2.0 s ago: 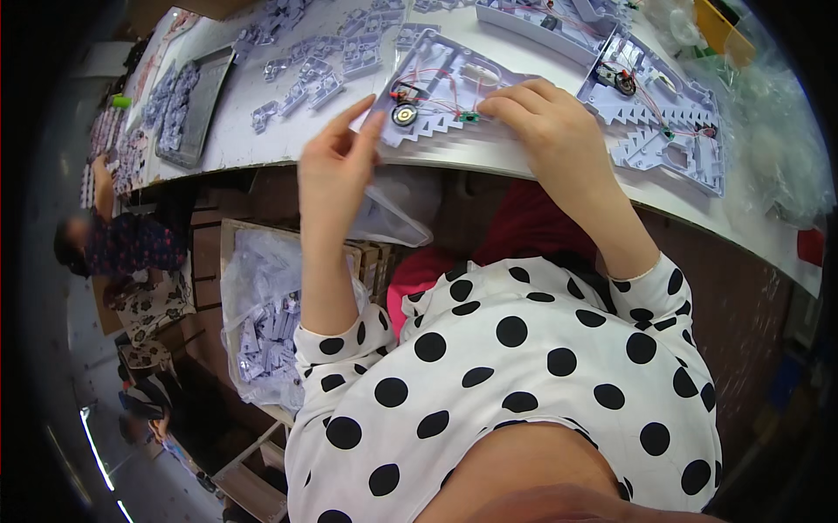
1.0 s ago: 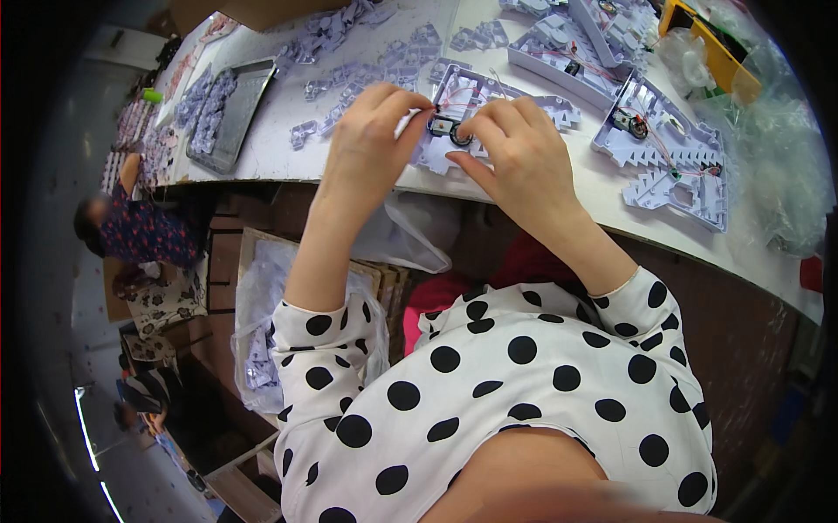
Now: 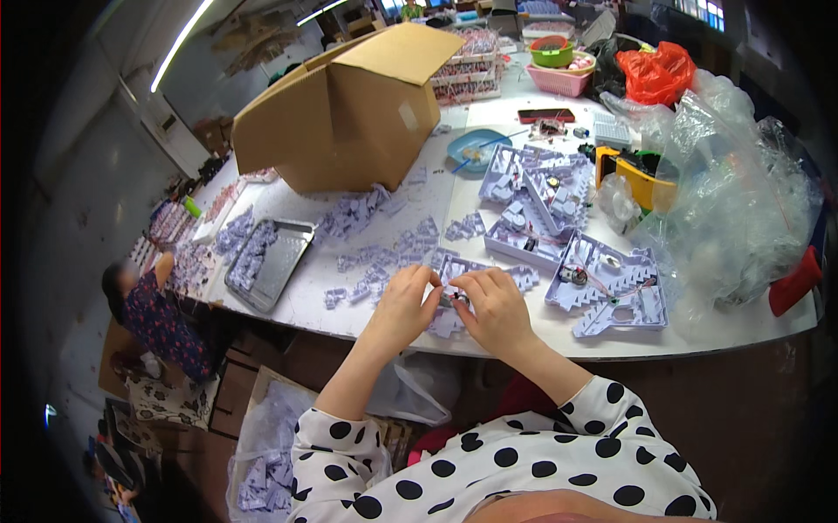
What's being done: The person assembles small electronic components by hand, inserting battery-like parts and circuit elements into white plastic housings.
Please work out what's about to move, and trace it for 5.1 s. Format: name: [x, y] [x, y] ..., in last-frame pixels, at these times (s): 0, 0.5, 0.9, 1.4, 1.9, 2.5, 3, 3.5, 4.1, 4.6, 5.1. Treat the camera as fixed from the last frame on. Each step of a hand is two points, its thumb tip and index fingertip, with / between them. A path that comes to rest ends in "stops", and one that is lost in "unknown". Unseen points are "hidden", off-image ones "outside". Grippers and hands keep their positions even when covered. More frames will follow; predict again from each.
small gray motor with blue cap: [445, 299] [438, 272] [434, 269] [432, 270] [429, 278] [450, 279] [457, 277] [468, 254] [455, 275] [451, 280] [440, 300]
small white plastic gearbox base: hidden hidden hidden hidden hidden [438, 252] [439, 251] [445, 326] [449, 324] [439, 304] [426, 311]
left hand: [440, 289]/[436, 281] [443, 275]/[437, 257] [438, 280]/[429, 257] [417, 276]/[427, 267] [418, 281]/[426, 272] [429, 300]/[425, 279] [440, 262]/[449, 237] [442, 344]/[451, 310] [446, 340]/[449, 305] [437, 317]/[437, 276] [434, 323]/[431, 282]
right hand: [459, 302]/[454, 283] [449, 268]/[451, 263] [464, 277]/[460, 266] [431, 281]/[429, 258] [437, 282]/[429, 265] [460, 288]/[453, 270] [465, 287]/[462, 268] [473, 268]/[476, 247] [464, 292]/[465, 277] [461, 286]/[461, 274] [456, 306]/[452, 293]

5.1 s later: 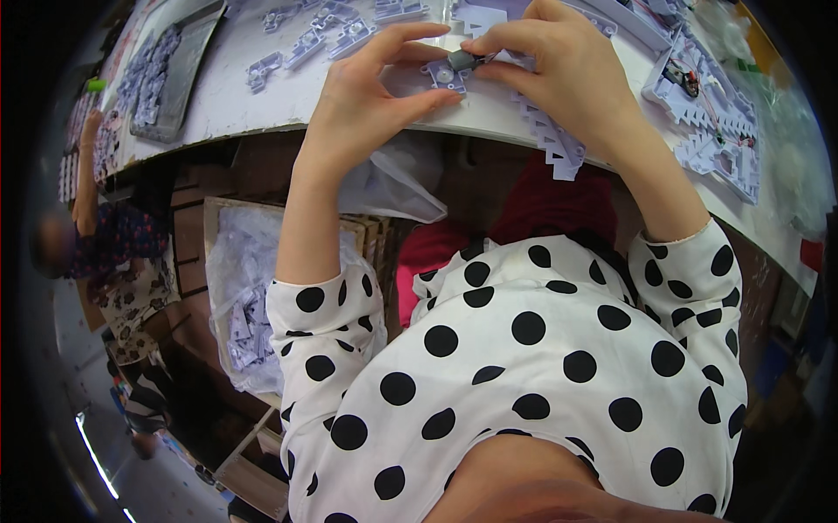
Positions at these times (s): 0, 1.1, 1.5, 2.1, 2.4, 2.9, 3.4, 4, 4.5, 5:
white serrated plastic housing with wiring: [537, 105] [524, 60] [520, 35] [573, 36] [596, 44] stops
small gray motor with blue cap: [462, 60] outside [414, 29] [437, 66] [450, 72] [453, 69] [461, 74] [453, 73] stops
small white plastic gearbox base: [445, 76] [396, 20] [393, 47] [420, 82] [428, 84] [437, 86] stops
small white plastic gearbox cover: hidden hidden hidden hidden hidden hidden hidden hidden outside [334, 2]
left hand: [449, 98]/[445, 29] [404, 29]/outside [394, 62]/[427, 13] [419, 101]/[444, 53] [432, 106]/[449, 52] [440, 107]/[434, 50] [425, 97]/[433, 58] outside outside outside
right hand: [494, 72]/[488, 51] [561, 139]/[523, 85] [584, 47]/[550, 27] [506, 148]/[528, 112] [476, 80]/[481, 58] [479, 78]/[469, 53] [485, 79]/[483, 67] [483, 76]/[485, 74] [490, 82]/[487, 82] [477, 79]/[482, 76]

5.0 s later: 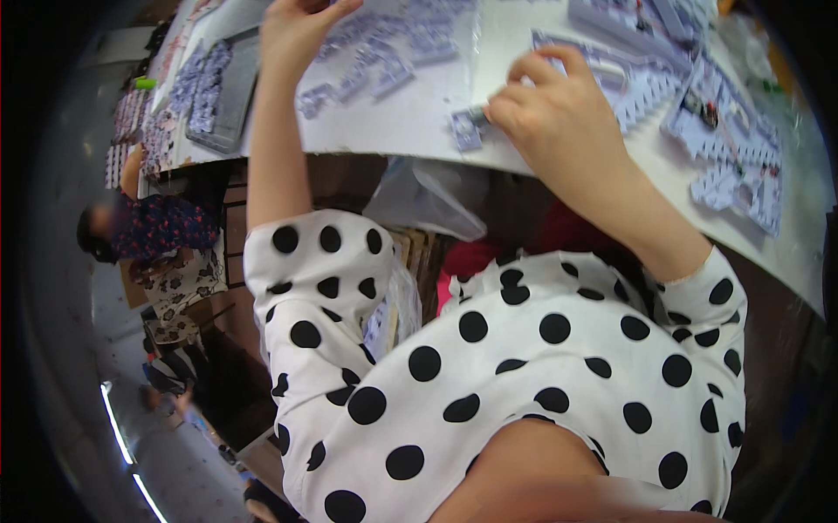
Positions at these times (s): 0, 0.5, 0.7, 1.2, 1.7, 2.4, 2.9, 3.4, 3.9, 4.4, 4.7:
small gray motor with blue cap: [478, 115] [477, 110] [476, 107] [478, 108] [471, 110] [479, 112] [492, 92] [505, 72] [519, 51] [543, 65] [560, 79]
small white plastic gearbox base: [466, 128] [453, 131] [454, 129] [451, 128] [440, 131] [462, 129] [469, 130] [476, 128] [499, 75] [527, 89] [548, 109]
small white plastic gearbox cover: [376, 35] [434, 113] [438, 109] [442, 107] [425, 114] [462, 112] [464, 113] [473, 115] [498, 55] [523, 71] [548, 95]
left hand: [354, 3]/outside [432, 152]/[419, 105] [435, 150]/[424, 101] [437, 153]/[428, 107] [422, 153]/[412, 112] [452, 152]/[455, 111] [463, 153]/[470, 124] [472, 147]/[478, 128] [493, 104]/[489, 75] [522, 111]/[518, 84] [550, 137]/[546, 111]
right hand: [500, 116]/[506, 114] [510, 112]/[513, 108] [504, 112]/[505, 110] [495, 113]/[498, 106] [487, 116]/[489, 115] [506, 118]/[509, 112] [515, 107]/[489, 102] [516, 122]/[498, 107] [596, 132]/[606, 98] [607, 64]/[608, 58] [592, 40]/[591, 30]

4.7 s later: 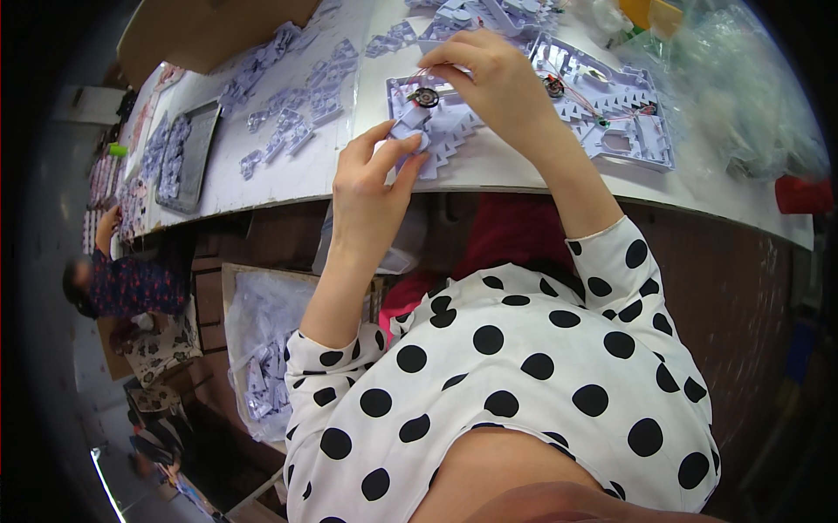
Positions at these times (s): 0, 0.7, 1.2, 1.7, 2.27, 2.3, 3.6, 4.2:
white serrated plastic housing with wiring: [440, 115] [446, 104] [430, 98] [389, 89] outside outside outside outside
small white plastic gearbox cover: [410, 123] [417, 140] [389, 132] [342, 140] outside outside hidden hidden
left hand: [420, 156]/[410, 135] [435, 173]/[416, 137] [410, 163]/[387, 135] [363, 166]/[335, 148] outside outside outside outside
right hand: [432, 68]/[430, 59] [523, 190]/[495, 166] [592, 158]/[580, 135] [607, 136]/[598, 112] [639, 144]/[635, 122] [648, 148]/[646, 128] [529, 10]/[543, 9] [544, 2]/[560, 5]

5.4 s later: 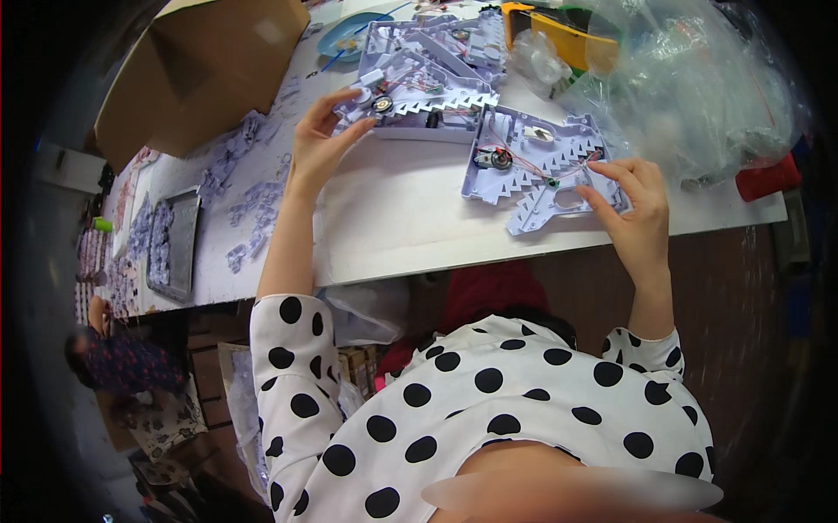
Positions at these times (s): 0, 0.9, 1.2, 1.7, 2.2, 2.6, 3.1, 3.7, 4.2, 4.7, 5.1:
white serrated plastic housing with wiring: [412, 92] [432, 82] stops
small white plastic gearbox cover: [356, 102] [380, 76] stops
white serrated plastic housing with wiring: [526, 152] [526, 151] [479, 189] [437, 183] stops
small gray motor with blue cap: [484, 157] [482, 150] [428, 200] [383, 219] [391, 209] [360, 199] [345, 210] [321, 212] [326, 216] [332, 230] [330, 215]
left hand: [368, 126]/[357, 93] [482, 196]/[477, 167] [419, 247]/[415, 220] [372, 222]/[370, 205] [380, 209]/[375, 202] [360, 193]/[354, 184] [344, 187]/[344, 183] [335, 230]/[318, 191] [322, 234]/[322, 210] [320, 245]/[322, 223] [293, 218]/[291, 208]
right hand: [589, 187]/[598, 170] [602, 221]/[593, 203] [609, 216]/[597, 198] [402, 223]/[396, 204] [426, 197]/[423, 188] [419, 199]/[401, 173] [359, 219]/[353, 175] [333, 219]/[322, 189] [338, 226]/[326, 201] [340, 238]/[321, 213] [343, 226]/[331, 206]

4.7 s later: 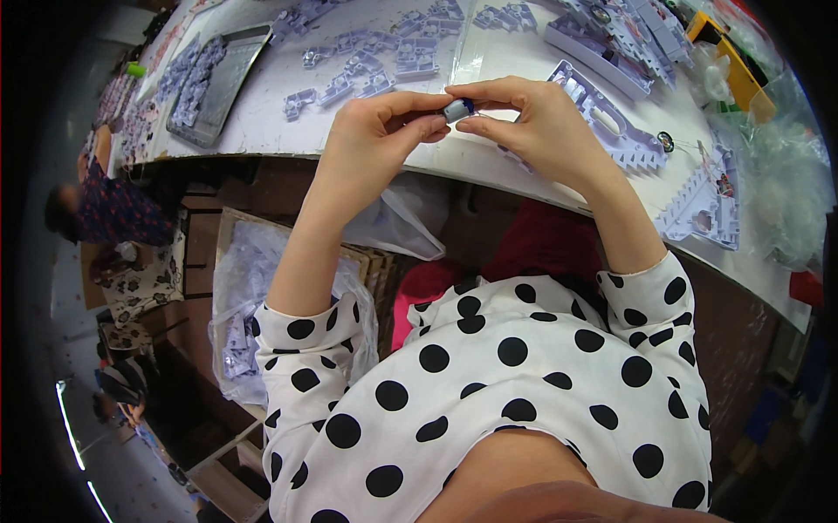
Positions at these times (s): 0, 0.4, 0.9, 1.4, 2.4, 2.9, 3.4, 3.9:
small gray motor with blue cap: [458, 110] [464, 93] [484, 74] [489, 69] [470, 98] [461, 112] [472, 106] [487, 100]
small white plastic gearbox base: [416, 60] [416, 60] [424, 69] [470, 107] [458, 112] stops
small white plastic gearbox cover: hidden hidden hidden hidden hidden outside outside [446, 79]
left hand: [433, 121]/[441, 99] [402, 81]/[400, 70] [441, 77]/[424, 69] [444, 118]/[453, 97] [457, 127]/[450, 65] outside outside [413, 63]/[443, 59]
right hand: [466, 123]/[452, 86] [474, 111]/[465, 84] [491, 87]/[490, 64] [495, 80]/[492, 58] [489, 105]/[479, 86] [489, 124]/[476, 117] [484, 126]/[473, 119] [485, 79]/[485, 72]

